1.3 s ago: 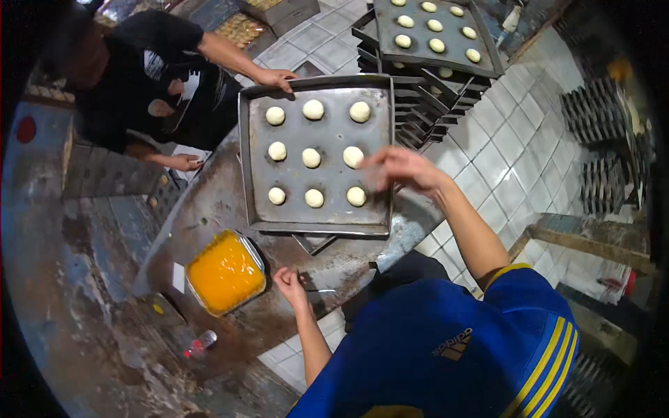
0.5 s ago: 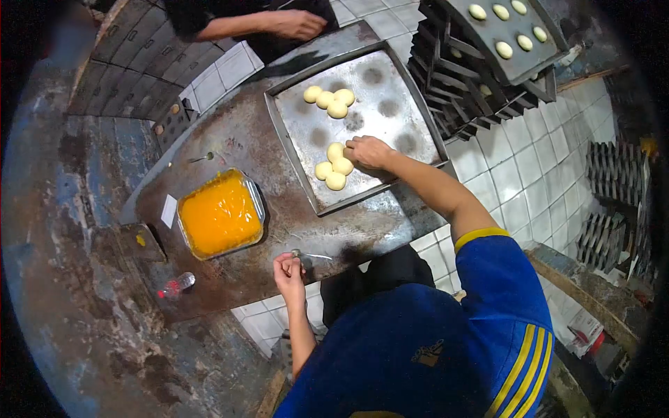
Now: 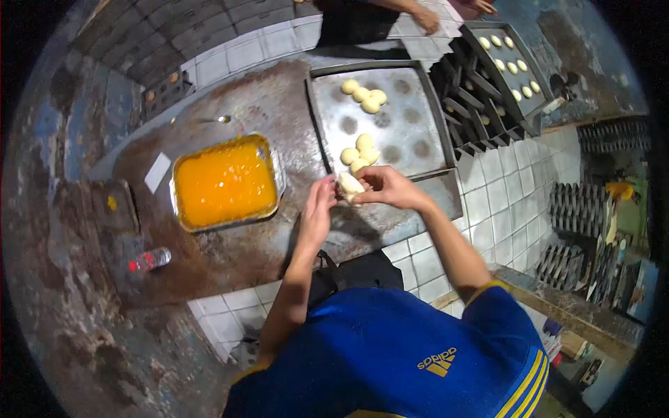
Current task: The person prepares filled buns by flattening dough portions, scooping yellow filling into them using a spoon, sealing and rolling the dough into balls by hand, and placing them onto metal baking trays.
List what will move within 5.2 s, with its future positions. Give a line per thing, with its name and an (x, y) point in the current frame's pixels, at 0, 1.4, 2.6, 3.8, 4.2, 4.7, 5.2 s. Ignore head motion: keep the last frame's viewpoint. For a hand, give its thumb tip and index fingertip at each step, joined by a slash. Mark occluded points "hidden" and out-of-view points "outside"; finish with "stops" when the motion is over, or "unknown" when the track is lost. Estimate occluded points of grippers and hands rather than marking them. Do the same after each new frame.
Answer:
metal spoon: hidden (308, 240) (221, 229) (309, 240) stops
pale dough portion: (350, 187) (213, 249) (197, 244) (201, 259) (195, 259) (252, 240) (390, 179)
left hand: (321, 184)/(331, 181) (225, 251)/(221, 239) (218, 242)/(207, 231) (218, 254)/(223, 240) (203, 244)/(215, 231) (258, 221)/(266, 211) (401, 170)/(380, 145)
right hand: (357, 202)/(353, 188) (319, 241)/(315, 233) (226, 235)/(216, 228) (214, 256)/(213, 236) (210, 262)/(201, 239) (264, 247)/(246, 217) (368, 189)/(366, 161)

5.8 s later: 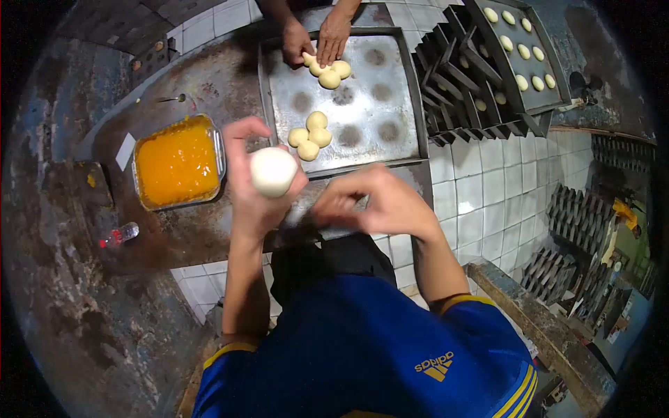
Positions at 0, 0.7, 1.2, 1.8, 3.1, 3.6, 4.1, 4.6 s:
metal spoon: (251, 226) (251, 226) (251, 226) (251, 226) (251, 226) (251, 226) (206, 199) (185, 161)
pale dough portion: (273, 171) (391, 129) (386, 127) hidden (358, 141) stops
pale dough portion: (317, 121) (317, 121) (317, 121) (321, 126) (150, 219) (180, 226) (155, 236) (153, 241)
left hand: (307, 171)/(274, 138) (332, 166)/(317, 129) (312, 182)/(301, 157) (335, 159)/(332, 139) (109, 223)/(120, 230) (170, 243)/(160, 225) (148, 241)/(145, 230) (148, 244)/(150, 239)
right hand: (326, 226)/(324, 203) (388, 133)/(391, 121) (379, 122)/(383, 127) (326, 127)/(320, 123) (111, 214)/(120, 219) (142, 215)/(162, 217) (216, 206)/(211, 196) (194, 167)/(189, 160)

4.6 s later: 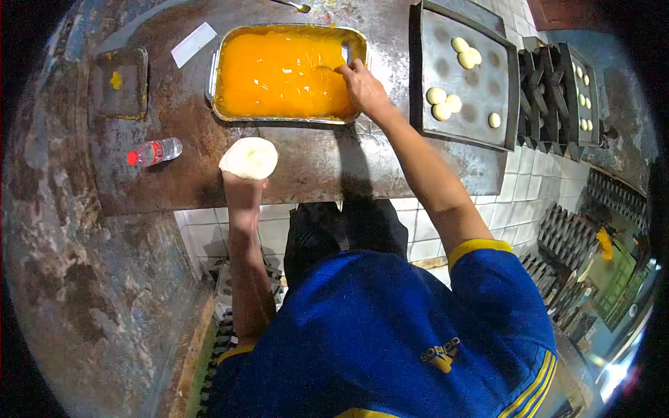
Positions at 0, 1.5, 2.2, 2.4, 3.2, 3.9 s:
metal spoon: (333, 69) (372, 166) stops
pale dough portion: (249, 159) (333, 158) (326, 143) (312, 143) (325, 163) (307, 158)
left hand: (261, 158)/(261, 153) (335, 185)/(341, 148) (343, 153)/(339, 137) (330, 149)/(326, 139) (316, 154)/(328, 131) (309, 156)/(319, 134)
right hand: (350, 80)/(340, 70) (334, 193)/(321, 147) (343, 145)/(335, 106) (338, 175)/(322, 132) (323, 199)/(312, 141) (328, 195)/(334, 89)

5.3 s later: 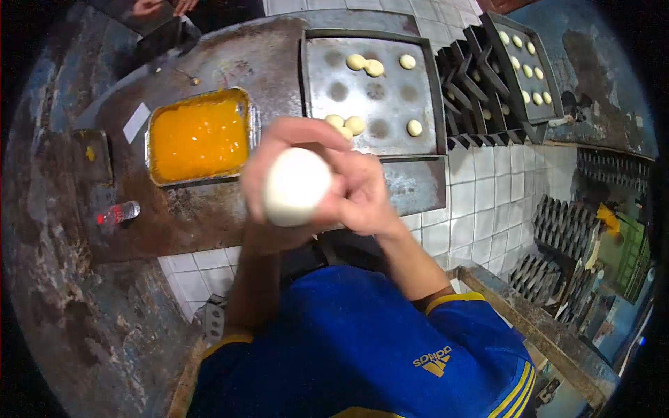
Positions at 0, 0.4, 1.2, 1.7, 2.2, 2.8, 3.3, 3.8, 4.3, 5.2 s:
metal spoon: (278, 207) (278, 207) (278, 207) (278, 207) (278, 207) (278, 207) (278, 207) (226, 157) (217, 140) (275, 194)
pale dough portion: (297, 186) (392, 139) hidden hidden (379, 128) stops
pale dough portion: (354, 125) (354, 125) (354, 125) (349, 127) (333, 137) (194, 172) (201, 207) (169, 212) (167, 213) (179, 195)
left hand: (335, 183)/(315, 136) (410, 138)/(405, 107) (357, 153)/(353, 130) (360, 150)/(358, 138) (303, 117)/(329, 125) (147, 167)/(166, 161) (199, 222)/(181, 197) (168, 216)/(162, 206) (165, 217)/(162, 209) (179, 204)/(172, 191)
right hand: (311, 199)/(305, 169) (399, 144)/(399, 120) (369, 135)/(375, 112) (358, 129)/(352, 122) (334, 144)/(333, 132) (160, 158)/(168, 160) (197, 184)/(211, 181) (236, 162)/(235, 157) (229, 146)/(223, 137) (281, 204)/(281, 196)

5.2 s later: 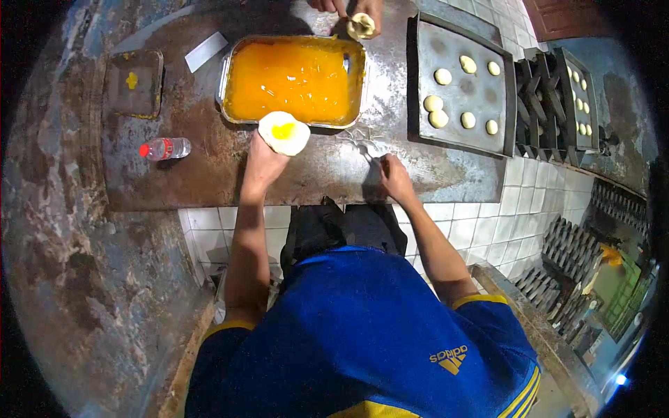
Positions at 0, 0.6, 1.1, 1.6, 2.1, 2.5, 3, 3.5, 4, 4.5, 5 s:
pale dough portion: (283, 133) (329, 140) (316, 131) (317, 136) (320, 134) (376, 107) (532, 125) (521, 120) (496, 95) stops
left hand: (299, 140)/(290, 123) (341, 166)/(341, 132) (323, 132)/(330, 112) (304, 136)/(320, 120) (308, 119)/(320, 109) (415, 107)/(390, 77) (563, 136)/(559, 89) (527, 126)/(526, 106) (480, 105)/(468, 76) (448, 110)/(447, 101) (448, 85)/(456, 94)
right hand: (381, 168)/(382, 160) (334, 151)/(331, 123) (327, 162)/(325, 73) (333, 132)/(328, 118) (315, 160)/(313, 115) (397, 127)/(388, 107) (539, 147)/(528, 122) (532, 129)/(532, 110) (495, 96)/(501, 86) (460, 124)/(455, 115) (472, 129)/(459, 119)

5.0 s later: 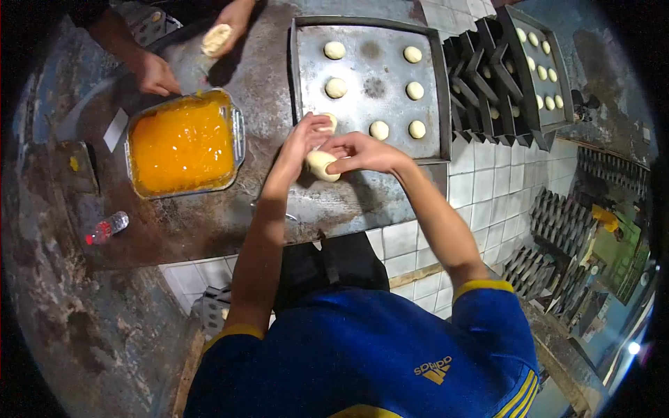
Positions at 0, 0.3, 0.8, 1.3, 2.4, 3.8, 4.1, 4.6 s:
metal spoon: (287, 215) (287, 215) (287, 215) (287, 215) (194, 188) (142, 335) stops
pale dough portion: (323, 165) (267, 164) (180, 209) (199, 225) (155, 228) (184, 232) (180, 239) (166, 244)
left hand: (308, 114)/(329, 118) (220, 156)/(245, 165) (112, 233)/(134, 224) (189, 259)/(172, 227) (149, 241)/(147, 232) (180, 272)/(178, 250) (164, 277)/(157, 253) (140, 290)/(141, 263)
right hand: (331, 172)/(319, 160) (241, 197)/(246, 175) (124, 223)/(133, 219) (192, 205)/(211, 206) (210, 190)/(203, 180) (159, 276)/(153, 251) (149, 274)/(152, 261) (138, 305)/(129, 267)

